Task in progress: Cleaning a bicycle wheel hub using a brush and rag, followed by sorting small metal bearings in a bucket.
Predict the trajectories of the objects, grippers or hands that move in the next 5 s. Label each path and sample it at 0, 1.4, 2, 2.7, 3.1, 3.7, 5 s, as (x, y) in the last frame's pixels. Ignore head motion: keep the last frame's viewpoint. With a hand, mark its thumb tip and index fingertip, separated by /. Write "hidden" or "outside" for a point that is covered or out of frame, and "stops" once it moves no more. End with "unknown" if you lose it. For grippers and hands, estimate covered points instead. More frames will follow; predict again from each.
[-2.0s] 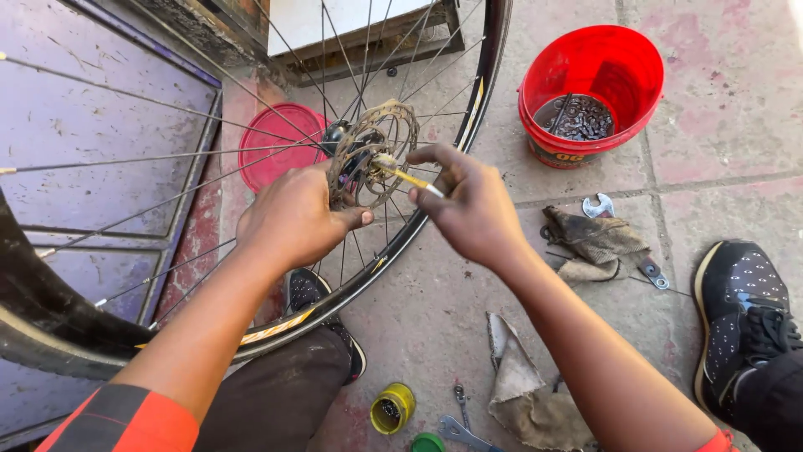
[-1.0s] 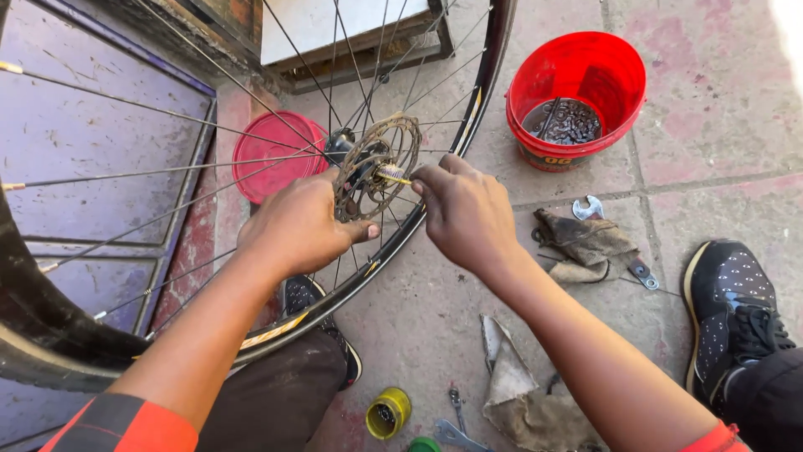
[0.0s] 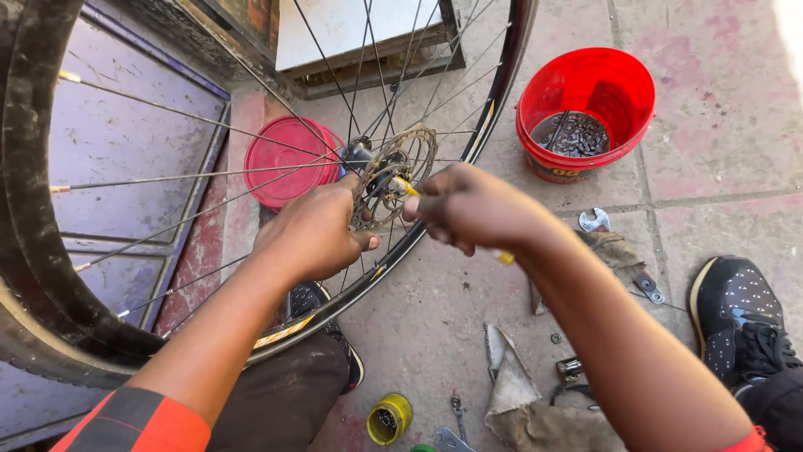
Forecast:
bicycle wheel with disc rotor: (374, 167) (361, 147) stops
yellow toothbrush: (433, 207) (396, 176) (390, 181) (373, 184) (363, 209) (391, 165) (393, 172)
left hand: (364, 246)/(355, 220) (372, 154)/(352, 192) (366, 155)/(350, 195) (366, 146)/(359, 197) (368, 143)/(358, 188) (365, 139)/(360, 199) (366, 136)/(360, 198)
right hand: (421, 210)/(434, 229) (402, 192)/(402, 206) (398, 198)/(400, 215) (370, 196)/(377, 213) (369, 211)/(377, 227) (395, 182)/(405, 205) (398, 187)/(408, 210)

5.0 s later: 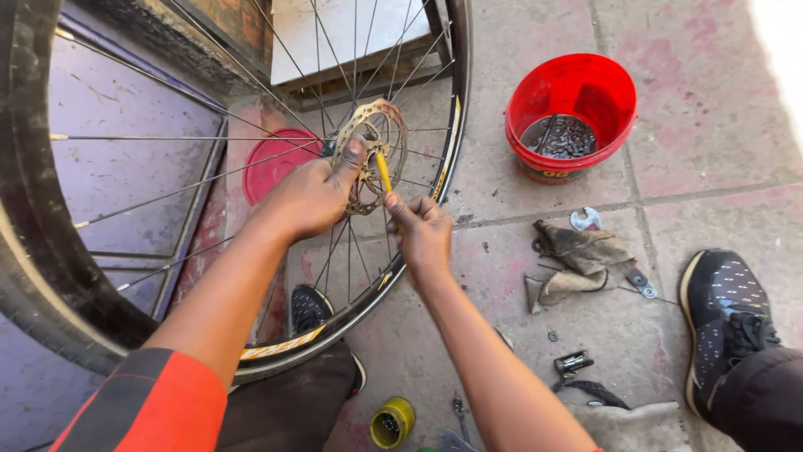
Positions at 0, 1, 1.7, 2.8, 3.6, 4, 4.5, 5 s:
yellow toothbrush: (385, 178) (384, 189) (387, 173) (379, 194) (388, 182) (383, 169) (370, 196) (385, 179)
right hand: (391, 193)/(402, 214) (390, 209)/(400, 230) (390, 187)/(394, 211) (389, 210)/(400, 231) (399, 196)/(405, 215) (388, 182)/(401, 201) (382, 212)/(395, 230) (397, 196)/(411, 217)

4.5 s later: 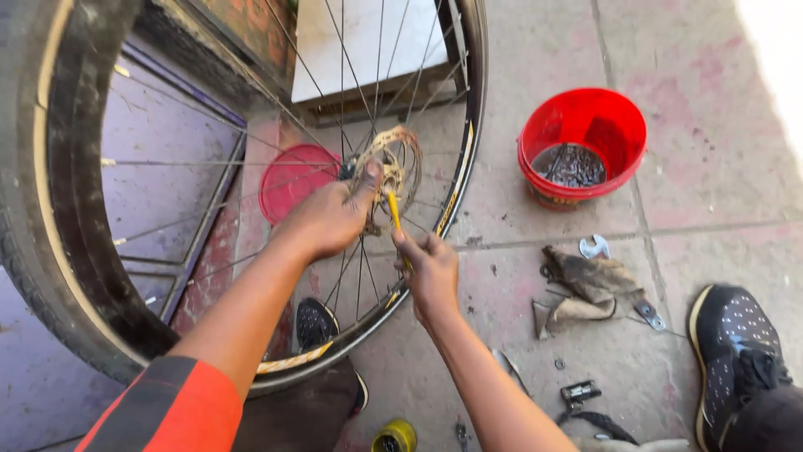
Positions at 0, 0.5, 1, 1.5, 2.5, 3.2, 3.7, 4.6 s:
yellow toothbrush: (395, 216) (410, 201) (395, 215) (410, 204) (586, 171) stops
dirty brown rag: (590, 286) (590, 286) (590, 286) (590, 286) (590, 286) (527, 256) (522, 268) (520, 352)
right hand: (399, 231)/(411, 250) (414, 217)/(427, 238) (397, 233)/(410, 253) (415, 220)/(425, 241) (632, 200)/(643, 205) (537, 268)/(554, 274) (546, 231)/(547, 253) (545, 319)/(567, 329)

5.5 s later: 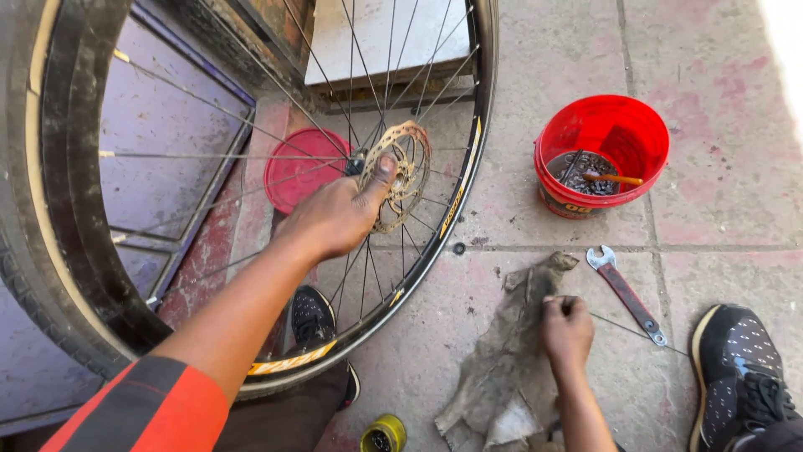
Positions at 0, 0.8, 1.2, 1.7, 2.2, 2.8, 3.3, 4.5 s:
bicycle wheel with disc rotor: (378, 171) (394, 182) (399, 191) (428, 197) (444, 224) (406, 260) (404, 267) (396, 282)
dirty brown rag: (512, 345) (465, 199) (457, 193) (491, 197) (494, 233) (451, 286) (456, 279) (454, 265)
left hand: (386, 158)/(367, 215) (407, 169)/(385, 219) (420, 187)/(389, 231) (490, 357)/(455, 236) (363, 195)/(378, 199) (343, 217)/(388, 202) (353, 209)/(410, 215) (386, 222)/(388, 225)
right hand: (553, 300)/(551, 305) (433, 216)/(415, 215) (425, 222)/(437, 220) (462, 230)/(462, 226) (474, 242)/(484, 255) (442, 280)/(462, 270) (444, 280)/(461, 270) (433, 298)/(438, 289)

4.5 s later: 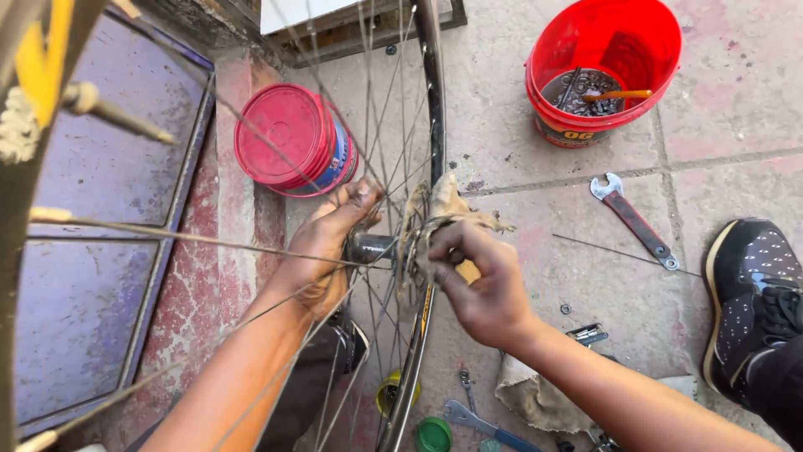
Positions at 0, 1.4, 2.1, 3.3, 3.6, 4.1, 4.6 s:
bicycle wheel with disc rotor: (386, 250) (372, 249) (377, 241) (375, 241) (377, 239) (374, 242) (365, 241)
dirty brown rag: (445, 226) (433, 230) (444, 213) (421, 252) (439, 216) (438, 204) (438, 248)
left hand: (366, 186)/(371, 189) (358, 201)/(374, 179) (360, 191)/(377, 174) (358, 186)/(377, 177) (362, 182)/(382, 174) (359, 188)/(375, 174) (340, 184)/(359, 175)
right hand: (427, 264)/(431, 255) (402, 267)/(410, 261) (418, 251)/(431, 266) (447, 246)/(426, 235) (412, 246)/(422, 259) (419, 257)/(405, 251) (452, 207)/(464, 186)

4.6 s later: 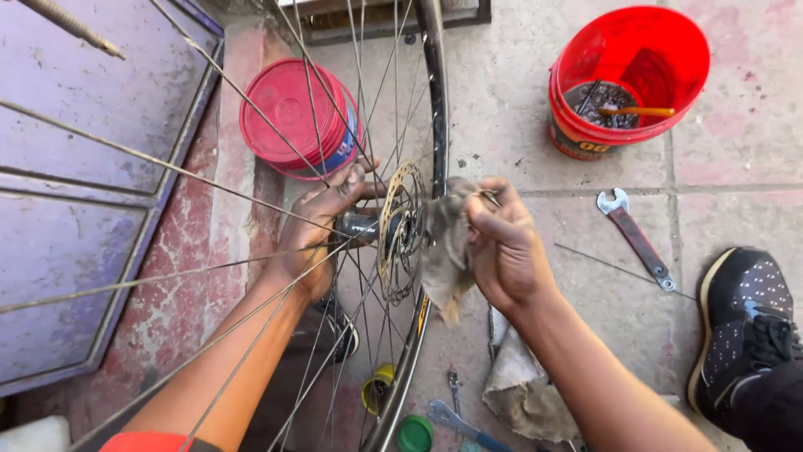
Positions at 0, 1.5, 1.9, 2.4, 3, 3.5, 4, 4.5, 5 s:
bicycle wheel with disc rotor: (374, 230) (358, 222) (358, 220) (364, 222) (352, 230) (357, 231) (403, 217) (396, 200) (397, 197)
dirty brown rag: (449, 245) (420, 192) (426, 237) (424, 229) (454, 245) (434, 192) (468, 263) (464, 244) (477, 254)
left hand: (356, 169)/(373, 160) (329, 173)/(352, 156) (333, 166)/(358, 153) (343, 176)/(362, 157) (329, 183)/(349, 159) (332, 183)/(355, 162) (333, 163)/(395, 146) (344, 150)/(387, 122) (321, 134)/(379, 134)
right hand: (468, 204)/(482, 183) (413, 187)/(413, 193) (393, 258)/(392, 260) (382, 254)/(384, 268) (452, 218)/(449, 202) (402, 237)/(394, 241) (444, 220)/(437, 225) (434, 210)/(430, 207) (448, 194)/(443, 198)

